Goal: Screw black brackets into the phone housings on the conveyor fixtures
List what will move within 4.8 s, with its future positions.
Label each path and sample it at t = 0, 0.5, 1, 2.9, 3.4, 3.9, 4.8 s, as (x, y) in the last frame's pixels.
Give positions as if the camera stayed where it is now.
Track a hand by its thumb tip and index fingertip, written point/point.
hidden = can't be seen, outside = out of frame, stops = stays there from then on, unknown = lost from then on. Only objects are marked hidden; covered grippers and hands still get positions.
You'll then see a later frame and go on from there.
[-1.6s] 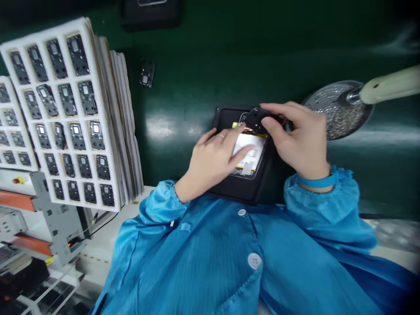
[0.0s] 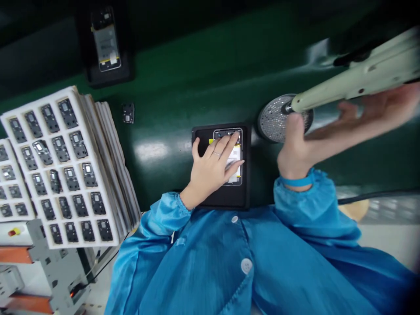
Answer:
black plastic bracket: (228, 136) (228, 136) (228, 137) (234, 141) (229, 141) (228, 141) outside
open phone housing: (228, 157) (228, 157) (228, 157) (233, 161) (227, 162) (226, 160) (149, 17)
black fixture tray: (221, 166) (221, 166) (221, 166) (221, 166) (221, 166) (220, 169) (150, 37)
pale green electric screwdriver: (361, 77) (361, 77) (362, 77) hidden hidden hidden (335, 100)
left hand: (242, 162)/(237, 136) (244, 164)/(239, 138) (246, 165)/(238, 138) (248, 175)/(241, 148) (246, 179)/(238, 150) (236, 206)/(245, 189) (178, 72)/(177, 45)

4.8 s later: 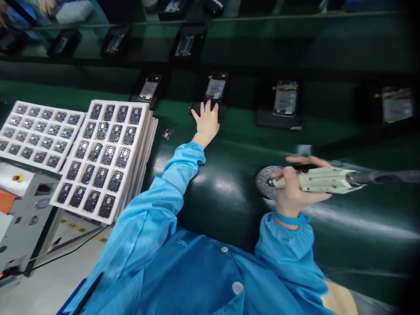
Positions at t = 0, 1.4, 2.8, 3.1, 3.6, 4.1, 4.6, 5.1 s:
black plastic bracket: (169, 132) (172, 134) (230, 179) (230, 179) (233, 178) stops
open phone housing: (215, 88) (202, 95) hidden hidden hidden hidden hidden hidden
black fixture tray: (210, 96) (190, 112) (190, 112) hidden hidden hidden hidden hidden
open phone housing: (285, 98) (285, 98) (228, 194) stops
pale green electric screwdriver: (318, 180) (305, 177) stops
left hand: (218, 120)/(224, 106) (175, 141)/(171, 128) (223, 201)/(227, 191) (230, 200)/(230, 186) (230, 201)/(230, 186) (230, 200)/(232, 186) (240, 206)/(236, 184) (237, 207)/(231, 184)

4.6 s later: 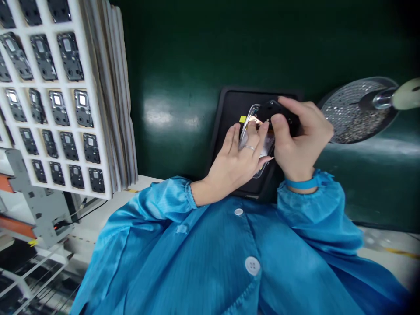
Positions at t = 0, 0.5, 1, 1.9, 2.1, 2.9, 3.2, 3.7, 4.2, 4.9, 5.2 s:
black plastic bracket: (270, 112) (268, 115) (267, 114) (268, 116) (269, 116) (264, 115) (264, 115) (276, 123) (263, 116) stops
left hand: (269, 158)/(265, 126) (264, 160)/(257, 128) (261, 156)/(256, 127) (259, 160)/(259, 129) (252, 159)/(252, 131) (255, 119)/(258, 107) (253, 121)/(258, 107) (252, 128)/(262, 126) (254, 146)/(254, 129) stops
right hand: (276, 119)/(276, 100) (275, 118)/(275, 100) (275, 118)/(274, 100) (275, 118)/(274, 102) (277, 118)/(275, 102) (271, 131)/(270, 113) (272, 129)/(270, 113) (283, 134)/(279, 108) (270, 122)/(271, 106) (268, 120)/(264, 108) (268, 120)/(265, 108)

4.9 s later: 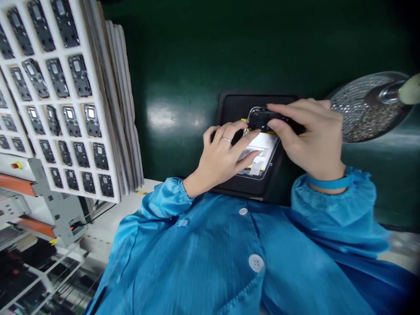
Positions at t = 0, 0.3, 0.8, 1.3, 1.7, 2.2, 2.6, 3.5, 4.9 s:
left hand: (258, 152)/(257, 132) (258, 151)/(257, 132) (254, 151)/(257, 132) (256, 153)/(257, 131) (259, 160)/(256, 130) stops
right hand: (269, 122)/(265, 110) (269, 122)/(266, 110) (273, 123)/(272, 112) (273, 125)/(274, 114) (273, 125)/(274, 114) (272, 128)/(275, 118) (274, 125)/(277, 115) (275, 121)/(280, 109) (275, 124)/(280, 112)

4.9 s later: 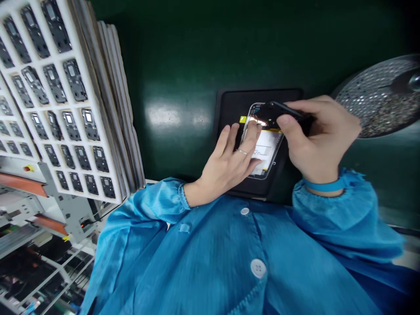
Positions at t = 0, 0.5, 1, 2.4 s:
left hand: (260, 161)/(261, 128) (264, 164)/(260, 127) (262, 162)/(257, 128) (250, 125)/(261, 106)
right hand: (277, 121)/(281, 108) (278, 120)/(281, 107) (278, 119)/(279, 108) (270, 134)/(273, 111)

